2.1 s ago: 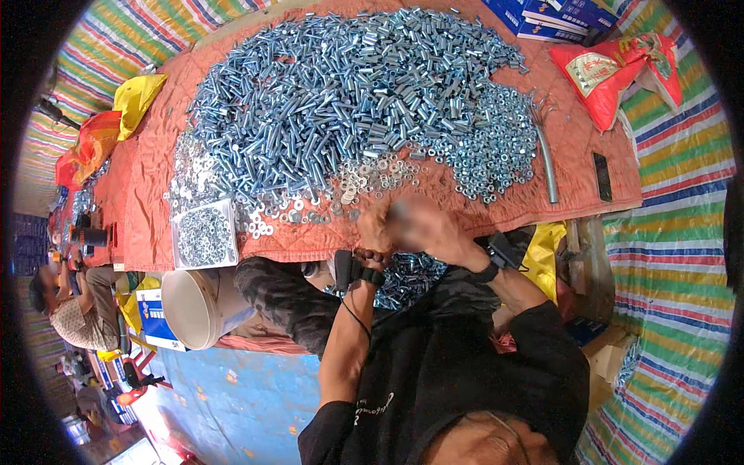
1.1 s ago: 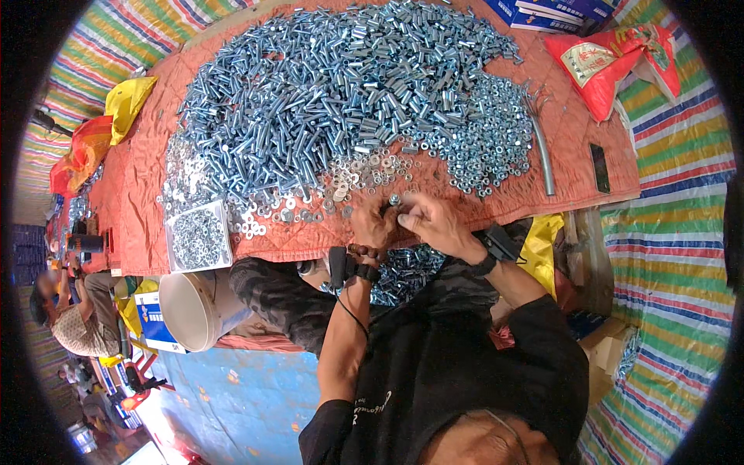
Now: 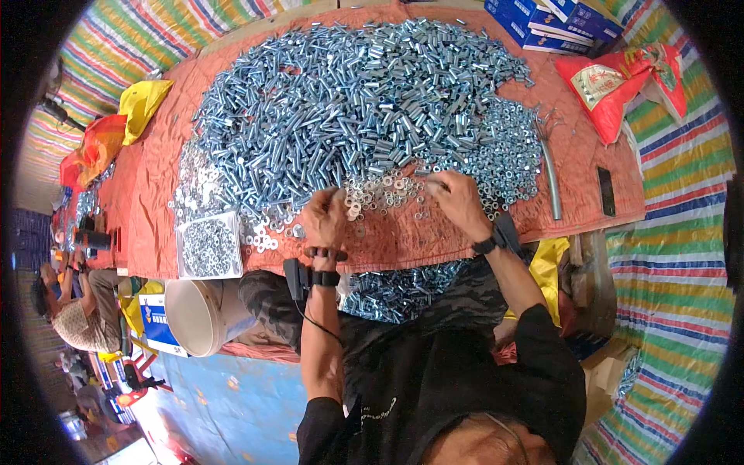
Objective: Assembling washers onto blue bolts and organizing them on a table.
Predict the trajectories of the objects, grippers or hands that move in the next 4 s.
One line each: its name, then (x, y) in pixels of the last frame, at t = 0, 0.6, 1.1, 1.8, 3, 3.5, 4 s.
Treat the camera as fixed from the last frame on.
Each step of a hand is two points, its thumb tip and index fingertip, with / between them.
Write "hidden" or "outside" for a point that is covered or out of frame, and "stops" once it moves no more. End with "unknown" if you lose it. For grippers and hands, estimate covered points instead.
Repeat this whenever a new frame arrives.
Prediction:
blue bolt: hidden hidden (384, 212) (398, 225) stops
metal sleeve: (432, 181) (422, 192) (419, 214) (416, 217) hidden hidden hidden
left hand: (346, 193)/(341, 192) (357, 196)/(352, 197) (390, 218)/(381, 197) (384, 224)/(386, 221) (401, 231)/(398, 222) stops
right hand: (428, 192)/(428, 186) (428, 189)/(418, 189) (428, 213)/(417, 207) (420, 224)/(417, 210) (413, 202)/(413, 197) (426, 182)/(428, 181) (423, 198)/(426, 195)

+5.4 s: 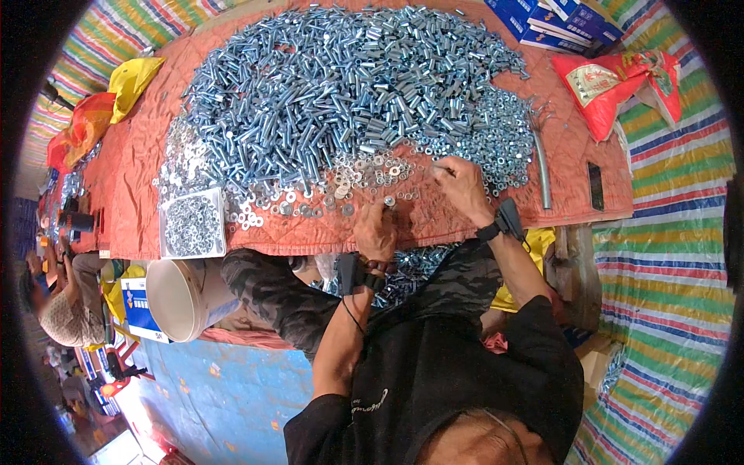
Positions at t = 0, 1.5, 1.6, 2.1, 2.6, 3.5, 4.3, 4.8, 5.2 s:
blue bolt: (388, 203) (388, 206) (387, 206) (390, 203) (389, 204) (397, 222) hidden hidden hidden
metal sleeve: hidden hidden hidden hidden hidden hidden (377, 155) (394, 181) (392, 197)
left hand: (387, 211)/(385, 201) (387, 212)/(384, 209) (387, 212)/(384, 211) (387, 213)/(384, 210) (388, 212)/(383, 211) (389, 224)/(386, 216) (311, 184)/(305, 187) (371, 197)/(366, 180) (366, 199)/(370, 192)
right hand: (431, 173)/(432, 171) (397, 201)/(395, 194) (398, 202)/(396, 195) (390, 211)/(394, 194) (392, 229)/(397, 207) (401, 221)/(401, 212) (375, 161)/(376, 154) (398, 185)/(387, 180) (396, 202)/(394, 188)

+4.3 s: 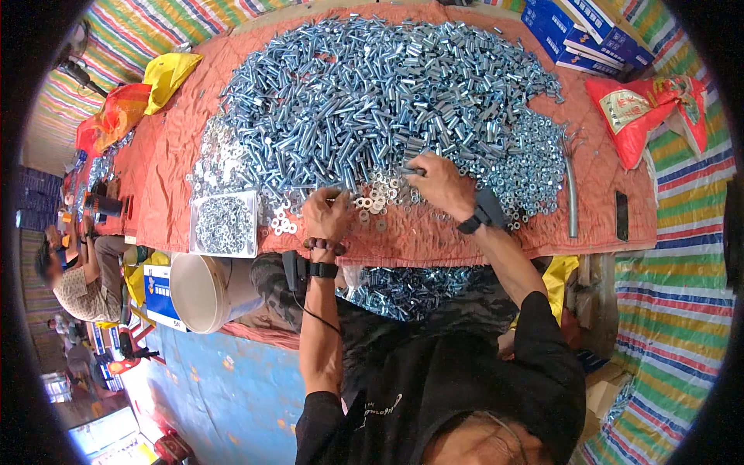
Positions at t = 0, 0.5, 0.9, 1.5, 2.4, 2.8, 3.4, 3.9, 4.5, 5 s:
metal sleeve: (413, 171) (428, 199) (425, 215) hidden hidden hidden hidden hidden hidden hidden
left hand: (345, 194)/(339, 197) (404, 213)/(400, 196) (399, 214)/(403, 207) (417, 222)/(418, 219) (416, 227)/(415, 214) (416, 225)/(414, 217) (418, 224)/(415, 215) (417, 227)/(418, 215) stops
right hand: (409, 177)/(411, 170) (431, 204)/(421, 197) (428, 221)/(427, 207) (425, 228)/(425, 217) (437, 195)/(439, 189) (446, 202)/(448, 200) (438, 218)/(440, 210) (422, 219)/(423, 219) (447, 207)/(446, 208) (495, 203)/(498, 200)

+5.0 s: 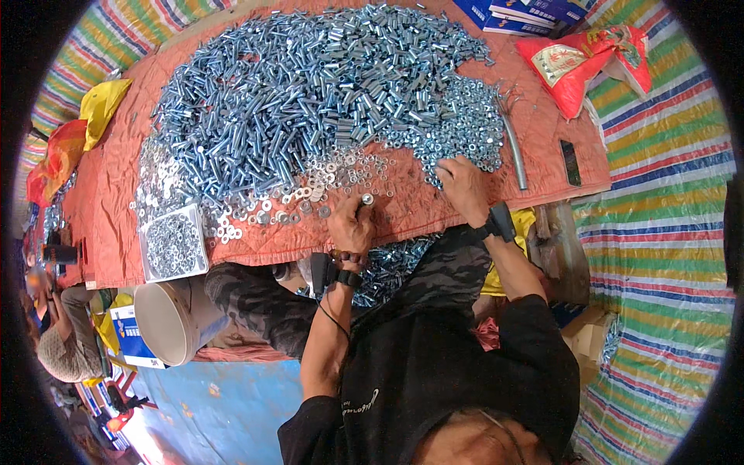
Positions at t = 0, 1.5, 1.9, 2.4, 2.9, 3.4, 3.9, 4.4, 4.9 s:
blue bolt: (367, 200) (366, 200) (367, 199) (368, 198) (370, 206) (384, 249) hidden hidden hidden
metal sleeve: hidden hidden hidden hidden hidden hidden (366, 169) (388, 172) (392, 171)
left hand: (366, 205)/(364, 199) (363, 210)/(364, 200) (366, 205)/(362, 202) (365, 205)/(361, 199) (363, 208)/(363, 202) (329, 187)/(325, 179) (331, 161)/(324, 157) (343, 174)/(339, 164) (323, 157)/(317, 158)
right hand: (438, 171)/(441, 168) (368, 206)/(376, 193) (368, 227)/(369, 203) (374, 209)/(375, 208) (373, 211)/(375, 199) (378, 226)/(380, 222) (361, 178)/(361, 171) (387, 173)/(383, 170) (400, 175)/(392, 166)

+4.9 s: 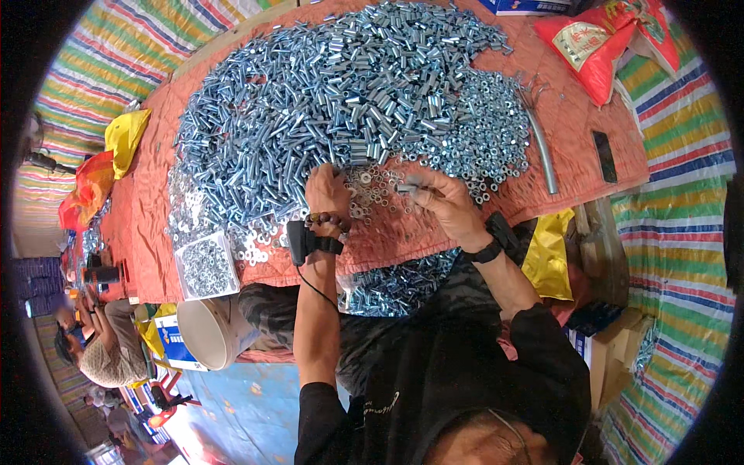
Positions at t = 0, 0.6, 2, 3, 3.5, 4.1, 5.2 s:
blue bolt: (338, 171) (369, 200) (368, 220) (380, 229) (364, 230) (371, 230) (380, 230)
metal sleeve: (406, 188) (388, 204) (385, 219) hidden hidden hidden hidden
left hand: (340, 174)/(335, 175) (354, 191)/(350, 179) (354, 218)/(353, 208) (385, 235)/(377, 221) (369, 231)/(369, 224) (375, 229)/(371, 226) (380, 237)/(377, 230)
right hand: (413, 193)/(405, 182) (396, 209)/(391, 198) (395, 223)/(391, 214) (389, 224)/(388, 220) (406, 214)/(406, 205) (375, 206)/(372, 197) (379, 223)/(383, 224)

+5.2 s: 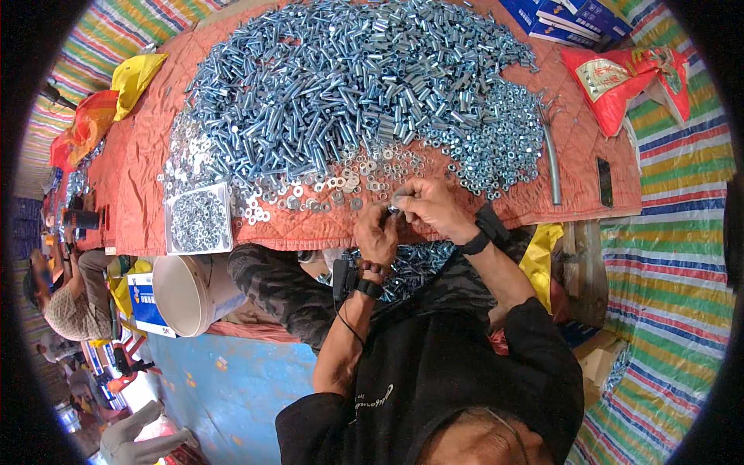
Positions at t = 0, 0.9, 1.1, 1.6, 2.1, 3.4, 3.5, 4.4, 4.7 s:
blue bolt: (392, 209) (407, 205) (406, 205) (403, 206) (407, 205) (405, 207) (403, 206) (427, 224) (427, 221)
hex nut: hidden (452, 168) (450, 174) (406, 202) (410, 203) (405, 205) (403, 205) hidden hidden
left hand: (390, 216)/(389, 208) (405, 211)/(402, 208) (406, 211)/(402, 207) (402, 214)/(399, 209) (402, 214)/(400, 205) (404, 213)/(399, 208) (404, 212)/(400, 208) (427, 230)/(420, 220) (427, 229)/(421, 219)
right hand: (395, 200)/(397, 202) (458, 177)/(465, 175) (450, 181)/(454, 176) (413, 210)/(414, 202) (412, 210)/(412, 197) (407, 226)/(411, 209) (411, 227)/(413, 219) (426, 120)/(460, 89) (401, 106)/(437, 81)

